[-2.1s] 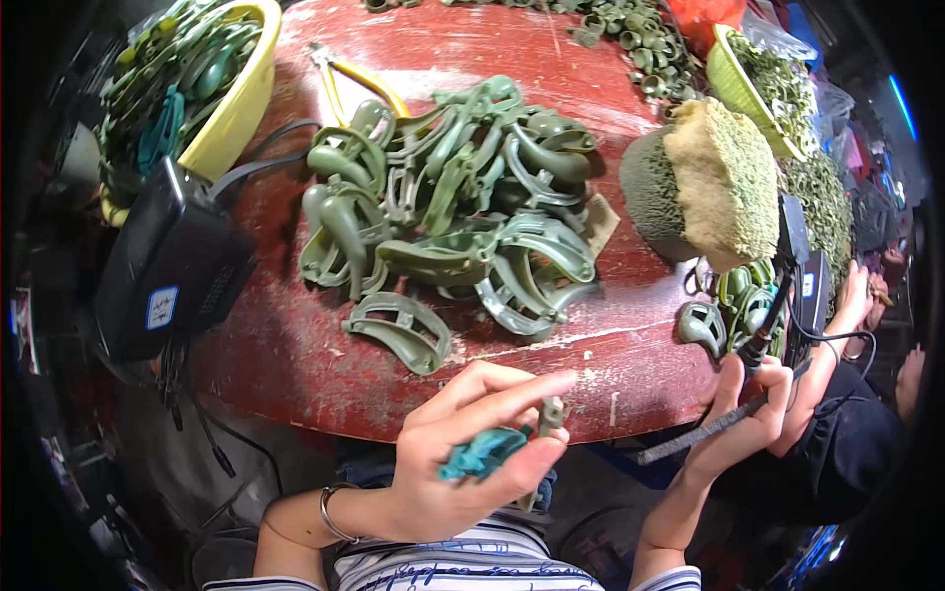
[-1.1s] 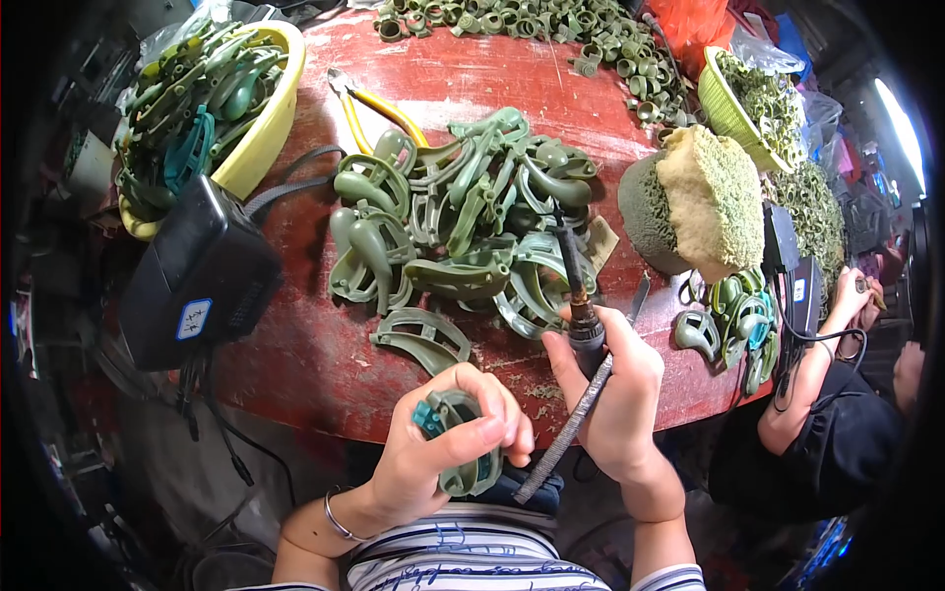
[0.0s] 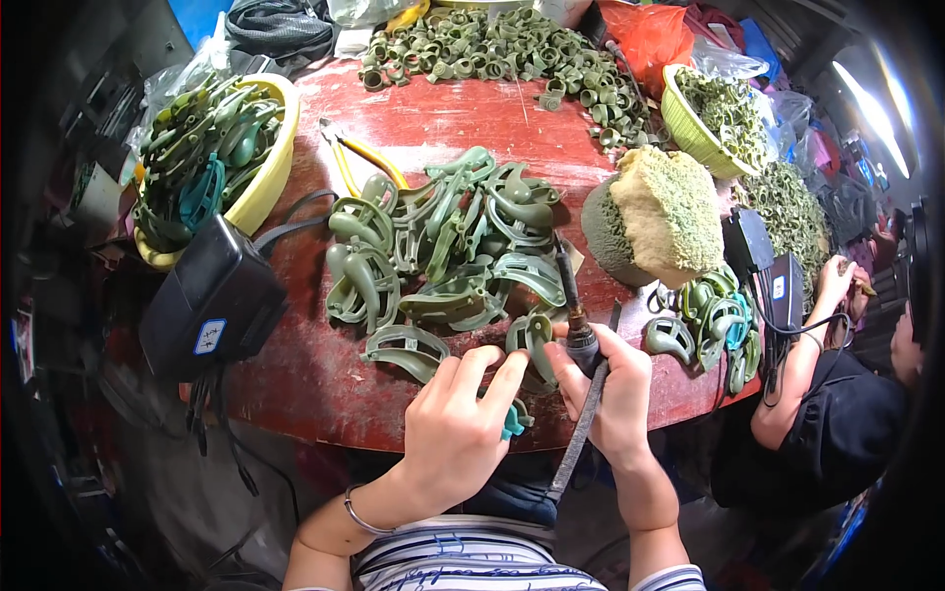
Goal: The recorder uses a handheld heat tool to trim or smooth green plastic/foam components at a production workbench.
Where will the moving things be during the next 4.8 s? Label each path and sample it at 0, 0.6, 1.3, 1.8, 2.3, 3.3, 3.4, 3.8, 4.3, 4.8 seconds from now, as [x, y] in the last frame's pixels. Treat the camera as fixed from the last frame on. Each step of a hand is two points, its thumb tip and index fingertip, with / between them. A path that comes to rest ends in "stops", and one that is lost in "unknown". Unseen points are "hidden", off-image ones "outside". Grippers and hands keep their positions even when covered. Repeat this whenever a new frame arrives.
black soldering iron: [579, 331] [639, 388] [699, 425] [714, 462] [713, 465] [710, 464] [710, 464] [706, 478] [661, 445] [648, 426]
flat metal file with blade tip: [586, 414] [652, 456] [687, 424] [688, 448] [688, 452] [690, 450] [689, 449] [680, 461] [650, 398] [640, 387]
bunch of teal and green plastic parts: [514, 420] [457, 422] [475, 443] [484, 451] [480, 458] [488, 464] [488, 464] [493, 460] [500, 455] [494, 466]
curved olive green plastic part: [532, 349] [529, 391] [540, 461] [551, 466] [551, 469] [558, 476] [558, 476] [561, 472] [562, 446] [544, 452]
left hand: [507, 398]/[519, 355] [524, 416]/[525, 362] [543, 457]/[557, 412] [555, 464]/[569, 434] [558, 466]/[564, 441] [559, 476]/[578, 450] [561, 475]/[570, 452] [566, 469]/[574, 450] [574, 473]/[570, 422] [581, 501]/[570, 408]
right hand: [548, 353]/[560, 338] [583, 408]/[585, 422] [640, 424]/[623, 425] [653, 459]/[624, 458] [669, 470]/[632, 464] [680, 470]/[623, 473] [676, 469]/[620, 474] [667, 471]/[615, 476] [592, 454]/[584, 446] [585, 431]/[575, 459]

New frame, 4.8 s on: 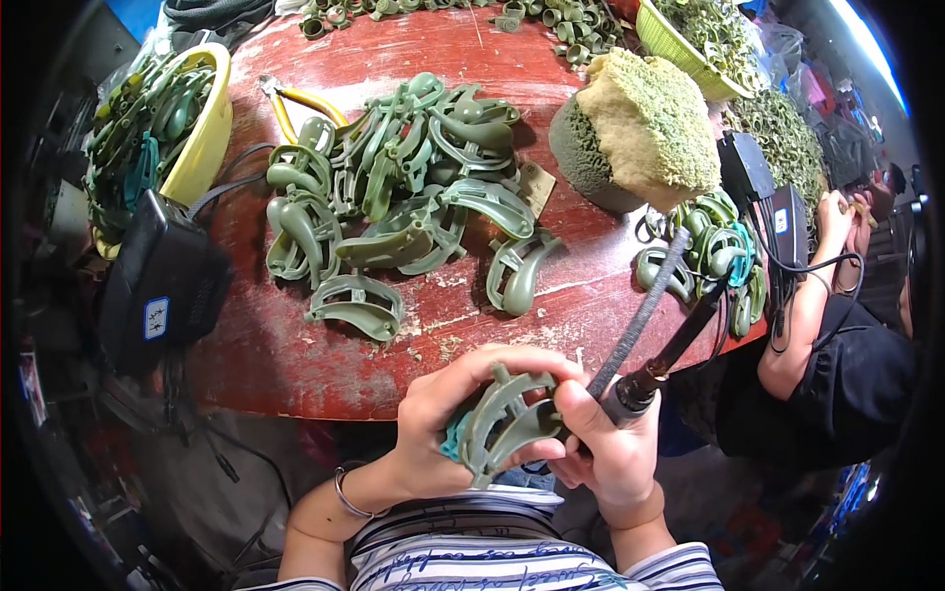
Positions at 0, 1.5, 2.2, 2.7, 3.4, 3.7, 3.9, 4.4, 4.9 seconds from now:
black soldering iron: [644, 381] [722, 464] [722, 470] [728, 438] [658, 383] [647, 394] [705, 377] [694, 334] [691, 351]
flat metal file with blade tip: [632, 332] [698, 434] [692, 442] [704, 412] [649, 327] [647, 332] [698, 357] [690, 427] [678, 432]
bunch of teal and green plastic parts: [456, 437] [509, 490] [509, 488] [497, 469] [459, 417] [436, 409] [439, 394] [437, 387] [426, 380]
curved olive green plastic part: [509, 421] [516, 421] [532, 411] [512, 402] [519, 399] [507, 382] [521, 400] [511, 401] [498, 395]
left hand: [564, 477]/[544, 361] [561, 457]/[583, 379] [563, 439]/[596, 380] [566, 444]/[567, 372] [568, 446]/[558, 345] [538, 433]/[519, 321] [510, 392]/[540, 341] [495, 368]/[547, 330] [482, 354]/[523, 310]
right hand: [566, 389]/[557, 422] [662, 450]/[609, 431] [649, 475]/[620, 446] [672, 421]/[615, 420] [578, 391]/[572, 403] [566, 398]/[565, 412] [644, 355]/[630, 364] [664, 346]/[687, 330] [662, 360]/[677, 355]

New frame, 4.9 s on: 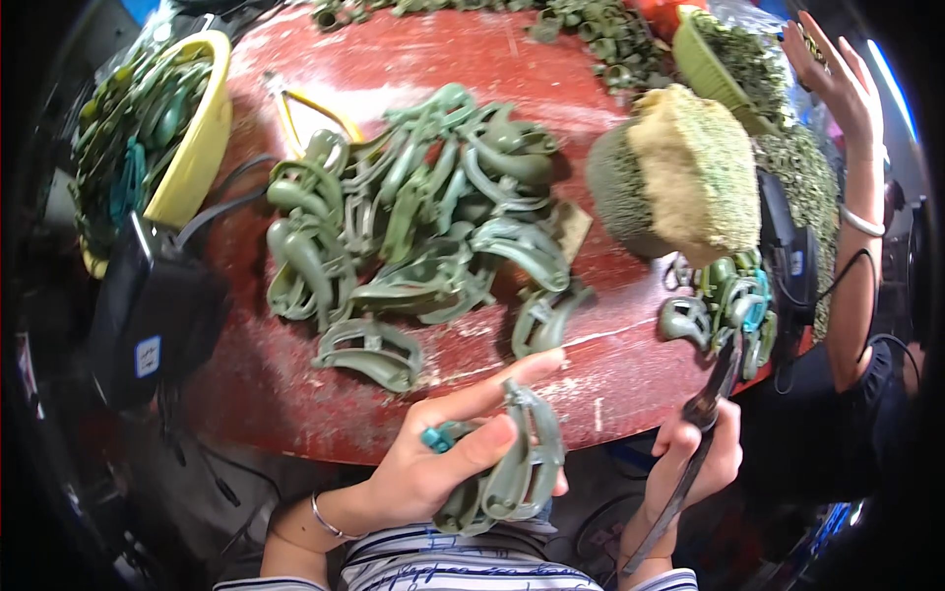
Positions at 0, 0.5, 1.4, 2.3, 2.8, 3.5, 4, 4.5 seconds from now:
black soldering iron: [704, 405] [606, 436] [601, 430] [610, 432] [602, 430] [731, 332] [613, 440] [598, 438]
flat metal file with blade tip: [684, 480] [621, 487] [623, 485] [626, 484] [622, 484] [700, 431] [621, 484] [618, 481]
bunch of teal and green plastic parts: [450, 442] [445, 442] [443, 440] [439, 437] [446, 439] [432, 432] stops
right hand: [678, 416]/[688, 404] [563, 469]/[611, 424] [561, 463]/[610, 419] [562, 461]/[609, 421] [561, 459]/[609, 421] [723, 351]/[727, 347] [560, 460]/[610, 427] [555, 462]/[606, 425]

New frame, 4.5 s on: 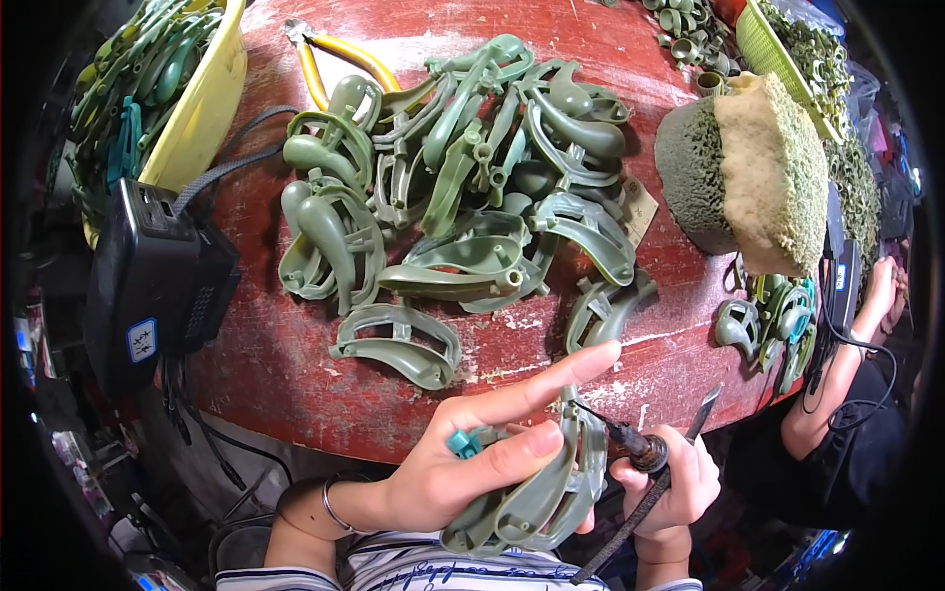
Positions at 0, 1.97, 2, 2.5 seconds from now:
black soldering iron: [639, 446] [660, 449] [660, 449] [668, 447]
right hand: [591, 468]/[650, 433] [601, 467]/[654, 431] [603, 466]/[655, 432] [613, 466]/[661, 428]

